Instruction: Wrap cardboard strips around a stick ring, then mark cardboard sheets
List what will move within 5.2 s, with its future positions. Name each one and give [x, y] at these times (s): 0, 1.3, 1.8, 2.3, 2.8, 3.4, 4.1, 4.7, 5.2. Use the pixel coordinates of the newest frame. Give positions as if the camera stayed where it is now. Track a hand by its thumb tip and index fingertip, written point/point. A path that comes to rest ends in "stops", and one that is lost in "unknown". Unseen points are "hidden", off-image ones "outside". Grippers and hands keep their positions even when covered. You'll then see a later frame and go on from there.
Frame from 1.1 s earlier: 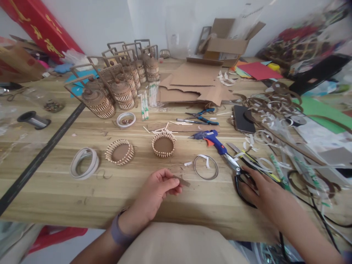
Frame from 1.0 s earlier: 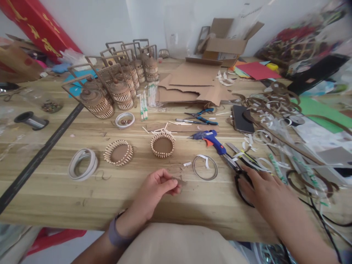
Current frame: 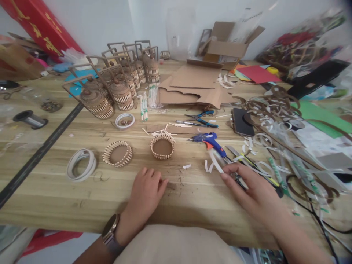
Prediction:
short brown cardboard strip: [171, 186] [172, 186] [166, 188] [166, 187] [166, 187] [169, 188] [174, 187] [176, 185] [173, 194]
thin double-sided tape roll: [217, 164] [202, 202] [189, 203] [189, 203] [190, 203] [191, 202] [195, 202] [195, 201] [189, 193]
left hand: [164, 179]/[160, 185] [166, 188]/[169, 190] [163, 202]/[167, 195] [161, 204]/[164, 197] [162, 202]/[164, 196] [166, 199]/[166, 198] [169, 198]/[173, 189] [170, 197]/[174, 190] [173, 194]/[176, 196]
right hand: [221, 174]/[219, 175] [186, 185]/[189, 191] [174, 185]/[176, 191] [174, 185]/[177, 192] [175, 187]/[177, 193] [178, 183]/[182, 194] [182, 185]/[186, 193] [182, 184]/[185, 191] [184, 190]/[185, 194]

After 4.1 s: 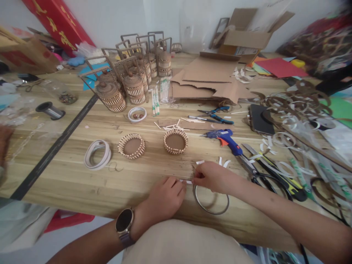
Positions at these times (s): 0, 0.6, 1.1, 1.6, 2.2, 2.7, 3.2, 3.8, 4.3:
short brown cardboard strip: [186, 182] [188, 180] [187, 188] [188, 189] [182, 183] [178, 169] [192, 181] [196, 179] [192, 180]
thin double-sided tape roll: [211, 197] [211, 197] [207, 188] [208, 189] [213, 174] [232, 155] [228, 158] stops
left hand: [182, 192]/[185, 183] [183, 191]/[187, 185] [188, 188]/[191, 190] [189, 188]/[193, 198] [185, 183]/[187, 194] [180, 167]/[183, 175] [192, 183]/[194, 167] [189, 182]/[189, 187] [187, 181]/[187, 184]
right hand: [195, 180]/[199, 188] [195, 180]/[198, 186] [199, 185]/[200, 189] [202, 184]/[203, 191] [205, 190]/[193, 179] [221, 170]/[217, 169] [195, 174]/[197, 188] [207, 172]/[206, 184] [200, 178]/[198, 181]

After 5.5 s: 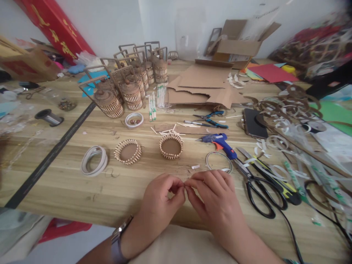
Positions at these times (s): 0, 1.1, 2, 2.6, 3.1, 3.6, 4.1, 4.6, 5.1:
short brown cardboard strip: [184, 186] [186, 190] [209, 164] [185, 169] [180, 162] [178, 161] [178, 161] [179, 161] [180, 159]
left hand: [178, 187]/[181, 193] [179, 191]/[183, 197] [172, 175]/[167, 181] [167, 171]/[165, 173] [170, 159]/[173, 153] [170, 157]/[174, 155] [171, 155]/[173, 157] [174, 157]/[174, 151] [180, 152]/[178, 155]
right hand: [189, 183]/[185, 187] [192, 185]/[188, 190] [213, 159]/[208, 164] [187, 167]/[186, 170] [183, 161]/[183, 165] [182, 160]/[182, 163] stops

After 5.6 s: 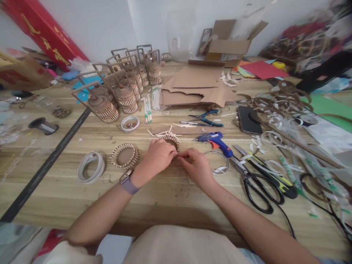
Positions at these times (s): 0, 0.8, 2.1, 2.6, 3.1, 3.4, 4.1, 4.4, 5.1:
stick ring with cardboard base: [169, 144] [167, 146] [169, 148] [170, 148] [169, 149] [169, 151] [147, 129] stops
left hand: [175, 153]/[174, 157] [175, 155]/[174, 159] [170, 157]/[171, 159] [166, 158]/[170, 154] [167, 158]/[167, 161] [167, 158]/[164, 163] [146, 132]/[147, 136] [163, 161]/[164, 155] [201, 201]/[195, 165]

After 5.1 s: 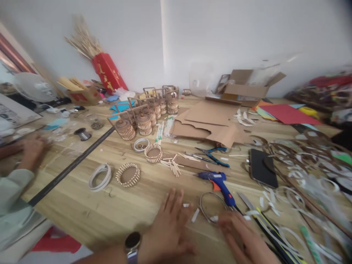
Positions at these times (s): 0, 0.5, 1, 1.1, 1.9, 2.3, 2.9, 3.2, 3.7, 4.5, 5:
thin double-sided tape roll: [213, 208] [215, 207] [210, 209] [210, 210] [211, 204] [245, 187] stops
coil of white tape backing: hidden hidden hidden hidden hidden hidden hidden hidden [268, 201] [272, 194] [280, 204]
left hand: [190, 253]/[191, 204] [209, 222]/[202, 192] [200, 217]/[196, 193] [200, 216]/[197, 194] [199, 214]/[194, 191] [228, 263]/[225, 220] [215, 250]/[217, 221] outside/[222, 219] outside/[217, 209] outside/[224, 217] outside/[223, 220]
right hand: [226, 230]/[219, 220] [231, 224]/[219, 217] [209, 221]/[208, 221] [206, 221]/[206, 220] [209, 216]/[210, 219] [246, 190]/[242, 190] [248, 211]/[245, 211] [232, 226]/[225, 212] [230, 225]/[220, 220] [264, 194]/[266, 190] [262, 197]/[264, 195]

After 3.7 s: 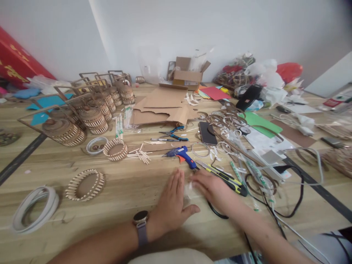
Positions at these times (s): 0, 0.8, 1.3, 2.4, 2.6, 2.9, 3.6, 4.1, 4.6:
thin double-sided tape roll: [201, 150] [201, 150] [201, 150] [201, 150] [201, 150] [201, 150] [209, 161] [209, 167] [209, 167]
coil of white tape backing: [213, 153] [215, 148] [219, 153] [192, 196] [193, 200] [196, 197] [192, 198] [194, 207] [199, 202]
left hand: [198, 211]/[185, 174] [197, 210]/[190, 177] [197, 209]/[191, 180] [194, 207]/[187, 175] [197, 209]/[185, 174] [209, 240]/[205, 190] [194, 219]/[191, 189] [204, 223]/[196, 181] [198, 203]/[198, 196]
right hand: [195, 181]/[189, 181] [211, 150]/[212, 148] [210, 153]/[211, 151] [191, 205]/[181, 200] [196, 194]/[187, 198] [220, 163]/[215, 153] [216, 167]/[214, 170] [199, 203]/[190, 206] [214, 197]/[210, 201]

